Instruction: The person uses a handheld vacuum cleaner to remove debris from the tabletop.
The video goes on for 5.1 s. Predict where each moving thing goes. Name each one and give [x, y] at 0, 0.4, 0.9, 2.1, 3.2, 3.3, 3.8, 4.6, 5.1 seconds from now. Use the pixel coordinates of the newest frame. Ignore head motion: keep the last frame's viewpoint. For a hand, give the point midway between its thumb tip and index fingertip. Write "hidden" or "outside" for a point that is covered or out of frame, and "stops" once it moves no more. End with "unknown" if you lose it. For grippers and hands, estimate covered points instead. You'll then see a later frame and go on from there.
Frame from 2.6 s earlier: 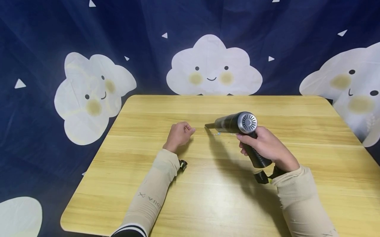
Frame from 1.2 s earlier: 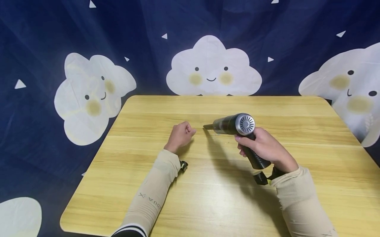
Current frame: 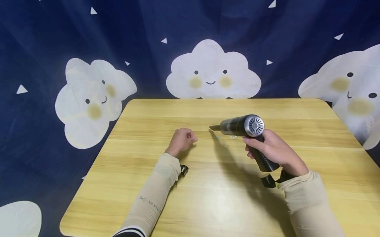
black handheld vacuum cleaner: [247, 129] [246, 130] [245, 131] [249, 127] [257, 125] [258, 125] [262, 124] [268, 123] [268, 123]
right hand: [242, 140] [242, 141] [242, 142] [245, 139] [252, 135] [253, 135] [257, 135] [262, 133] [263, 133]

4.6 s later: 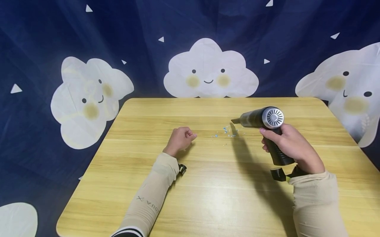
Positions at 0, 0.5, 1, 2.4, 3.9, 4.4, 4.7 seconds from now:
black handheld vacuum cleaner: [265, 122] [265, 122] [266, 122] [272, 121] [274, 121] [272, 121] [270, 122]
right hand: [260, 132] [260, 132] [262, 132] [270, 132] [270, 132] [268, 132] [265, 133]

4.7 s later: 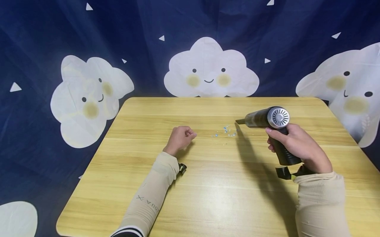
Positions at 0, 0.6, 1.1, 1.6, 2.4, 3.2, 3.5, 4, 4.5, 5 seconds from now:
black handheld vacuum cleaner: [271, 122] [265, 123] [264, 124] [262, 124] [260, 125] stops
right hand: [266, 132] [262, 135] [261, 135] [259, 136] stops

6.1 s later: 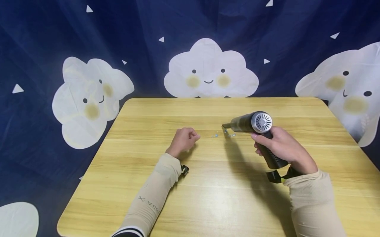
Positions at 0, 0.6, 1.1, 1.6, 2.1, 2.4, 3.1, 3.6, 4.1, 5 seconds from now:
black handheld vacuum cleaner: [254, 126] [250, 129] [249, 129] [250, 130] [251, 130] [251, 131] [252, 131] [251, 132] stops
right hand: [252, 138] [248, 141] [248, 141] [248, 142] [249, 143] [250, 143] [250, 142] [250, 145] [249, 144] [247, 144]

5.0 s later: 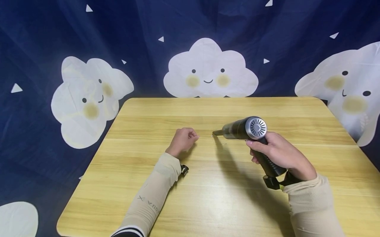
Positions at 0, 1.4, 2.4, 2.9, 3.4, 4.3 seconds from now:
black handheld vacuum cleaner: [248, 132] [246, 133] [249, 132] [254, 132] stops
right hand: [246, 143] [245, 147] [246, 143] [252, 144] [256, 146] [258, 145]

